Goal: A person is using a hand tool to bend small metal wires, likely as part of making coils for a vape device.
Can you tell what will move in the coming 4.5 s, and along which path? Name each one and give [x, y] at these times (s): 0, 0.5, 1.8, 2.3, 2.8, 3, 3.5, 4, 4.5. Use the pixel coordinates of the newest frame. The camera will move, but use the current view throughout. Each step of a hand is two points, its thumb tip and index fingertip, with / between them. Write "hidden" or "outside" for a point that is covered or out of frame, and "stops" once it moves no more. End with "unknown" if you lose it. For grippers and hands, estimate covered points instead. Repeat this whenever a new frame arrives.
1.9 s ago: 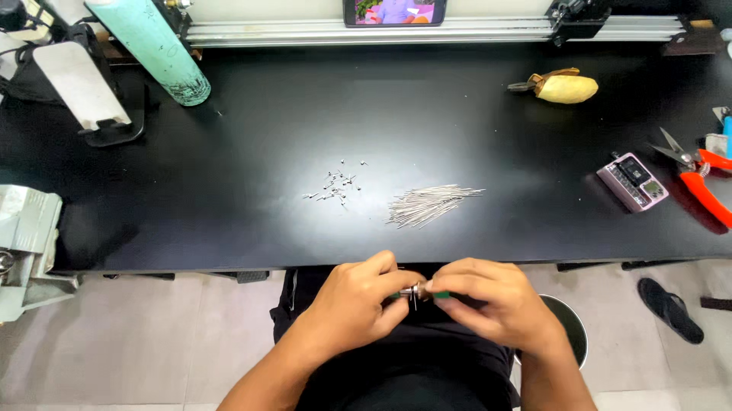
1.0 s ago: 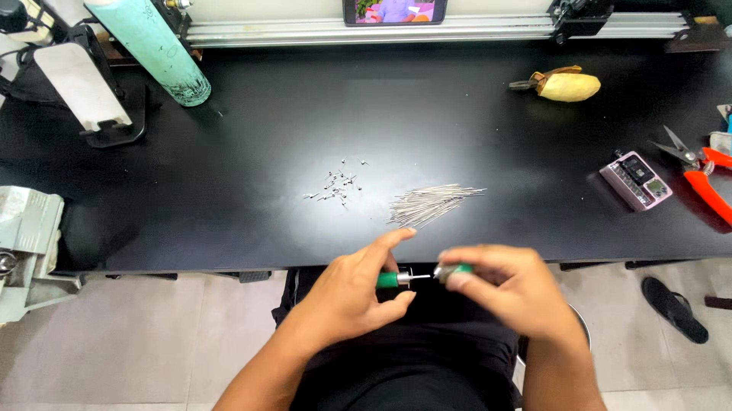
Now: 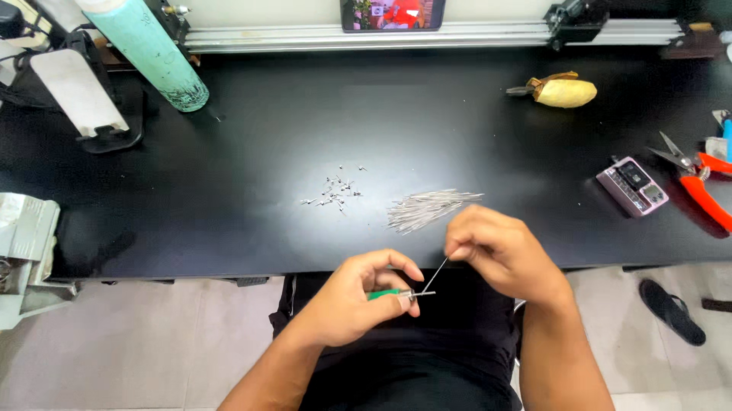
green-handled coiling rod: [389, 296] [394, 306] [404, 296] [409, 294] [405, 294] [401, 294] [380, 272] [306, 233] [384, 287]
green and metal winding cap: hidden hidden [439, 295] [434, 291] [432, 292] [434, 295] [471, 253] hidden hidden
thin metal wire: [435, 275] [432, 286] [420, 285] [418, 294] [413, 298] [420, 293] [400, 270] hidden hidden
left hand: [411, 297]/[417, 281] [417, 312]/[430, 303] [410, 306]/[417, 273] [399, 293]/[418, 282] [399, 298]/[416, 287] [403, 298]/[425, 268] [395, 291]/[398, 223] [340, 224]/[323, 202] [412, 289]/[418, 278]
right hand: [453, 239]/[455, 251] [447, 257]/[445, 272] [448, 271]/[456, 314] [446, 276]/[437, 295] [440, 292]/[430, 295] [435, 292]/[433, 292] [461, 265]/[449, 238] [439, 214]/[443, 214] [455, 219]/[451, 230]

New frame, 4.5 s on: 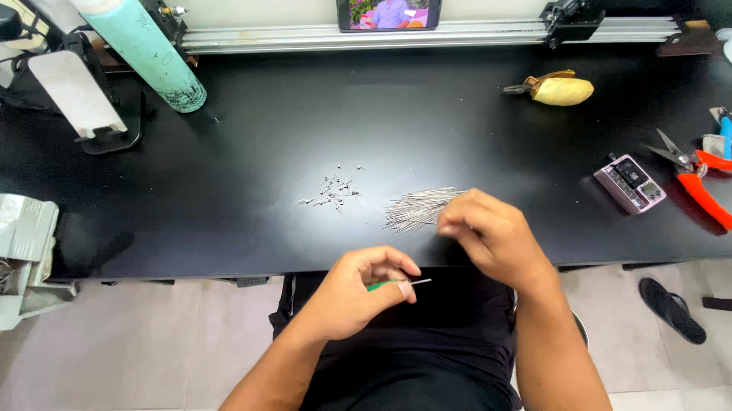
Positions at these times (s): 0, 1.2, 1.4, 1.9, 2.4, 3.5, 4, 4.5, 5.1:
green-handled coiling rod: [380, 285] [385, 283] [386, 289] [399, 296] [400, 295] [381, 273] [331, 250] [391, 300] [387, 289]
green and metal winding cap: hidden [441, 276] [430, 284] [434, 293] [429, 292] [467, 246] hidden hidden [450, 274]
thin metal wire: hidden [402, 254] [409, 263] [412, 277] [411, 301] [400, 269] hidden hidden hidden
thin metal wire: hidden hidden hidden hidden hidden hidden hidden [426, 289] [407, 257]
left hand: [408, 287]/[414, 276] [400, 293]/[405, 271] [401, 295]/[410, 275] [404, 302]/[417, 278] [399, 295]/[416, 284] [395, 288]/[394, 224] [362, 242]/[349, 213] [412, 304]/[423, 287] [404, 300]/[414, 280]
right hand: [450, 217]/[447, 228] [446, 288]/[440, 282] [450, 288]/[434, 296] [443, 271]/[445, 310] [440, 282]/[427, 289] [457, 261]/[447, 236] [435, 210]/[438, 212] [443, 260]/[443, 270] [453, 280]/[438, 255]

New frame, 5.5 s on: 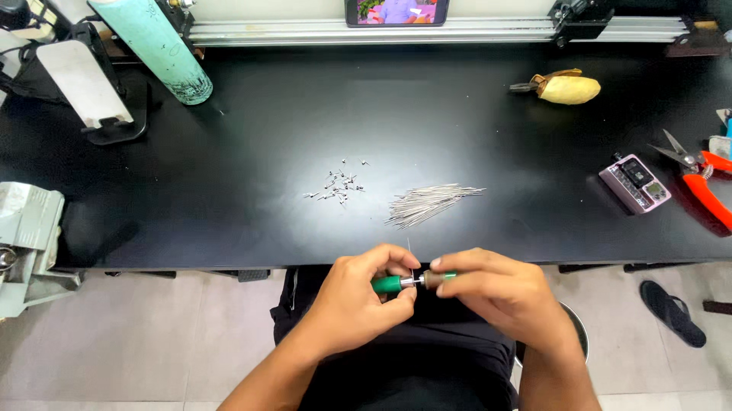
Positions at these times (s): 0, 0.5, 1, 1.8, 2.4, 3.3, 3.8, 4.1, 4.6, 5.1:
green-handled coiling rod: [391, 284] [412, 287] [412, 287] [403, 288] [312, 219] [395, 289] [394, 285] [393, 280] [402, 288] [403, 292]
green and metal winding cap: [438, 279] [439, 288] [436, 285] [437, 288] hidden hidden [462, 253] [454, 276] [440, 287] [437, 289]
thin metal wire: [409, 253] [421, 282] [420, 287] [422, 288] hidden hidden hidden hidden hidden hidden
thin metal wire: hidden hidden hidden hidden hidden [432, 278] [416, 272] [411, 261] [423, 269] [419, 281]
left hand: [408, 292]/[415, 269] [407, 292]/[418, 268] [397, 280]/[422, 273] [403, 287]/[421, 256] [344, 217]/[329, 195] [418, 292]/[424, 276] [412, 295]/[426, 277] [411, 290]/[414, 268] [417, 303]/[410, 274] [406, 293]/[427, 256]
right hand: [451, 288]/[440, 287] [450, 266]/[452, 305] [447, 272]/[434, 284] [445, 268]/[442, 308] [451, 215]/[444, 203] [452, 248]/[446, 258] [459, 265]/[440, 233] [453, 288]/[450, 277] [444, 284]/[446, 291] [440, 284]/[439, 289]

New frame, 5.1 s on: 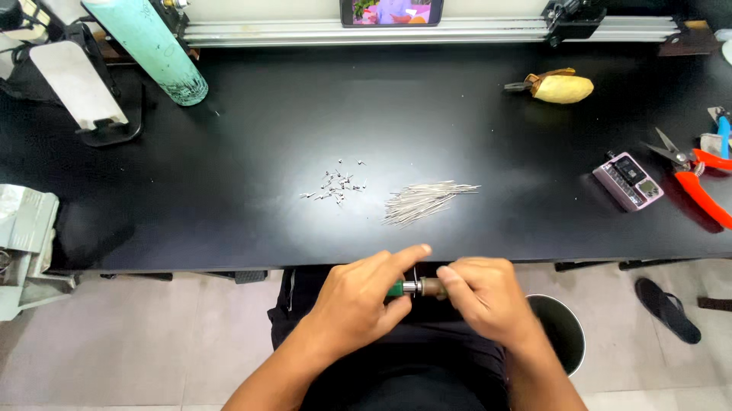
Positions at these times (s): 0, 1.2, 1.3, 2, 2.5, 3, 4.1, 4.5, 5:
green-handled coiling rod: [399, 289] [391, 277] [379, 261] [312, 222] [363, 265] [376, 280] [388, 285] [397, 293] [401, 289]
green and metal winding cap: [433, 287] [458, 264] [477, 239] hidden hidden hidden [443, 279] [435, 293] [436, 289]
thin metal wire: hidden hidden hidden hidden hidden hidden [405, 253] [421, 275] [417, 275]
left hand: [403, 290]/[423, 254] [405, 293]/[411, 227] [398, 275]/[397, 212] [341, 212]/[325, 189] [395, 260]/[397, 239] [401, 280]/[411, 268] [405, 295]/[409, 271] [411, 308]/[408, 275] [401, 287]/[422, 263]
right hand: [436, 281]/[435, 286] [451, 272]/[441, 250] [462, 252]/[453, 223] [438, 199]/[444, 203] [444, 208]/[442, 212] [452, 226]/[447, 237] [448, 288]/[445, 279] [439, 294]/[444, 293] [442, 289]/[437, 290]

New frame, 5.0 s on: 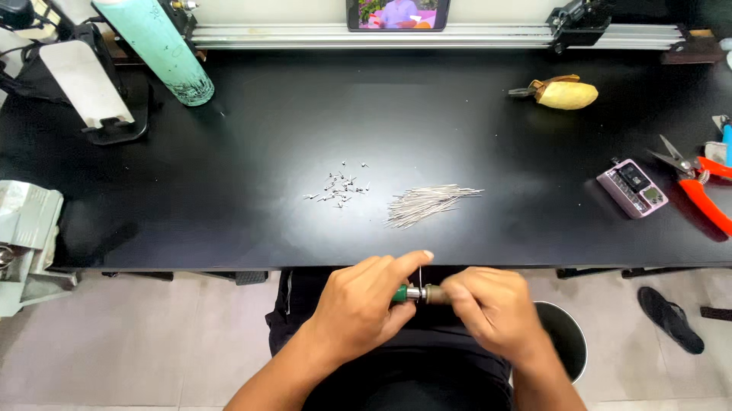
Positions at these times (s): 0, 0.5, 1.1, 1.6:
green-handled coiling rod: [404, 293] [409, 296] [390, 286] [318, 232]
thin metal wire: [420, 280] [421, 295] [410, 285] hidden
left hand: [403, 292]/[425, 267] [405, 297]/[425, 270] [399, 298]/[409, 233] [354, 225]/[338, 199]
right hand: [445, 294]/[439, 295] [450, 280]/[442, 303] [444, 285]/[433, 271] [446, 213]/[443, 204]

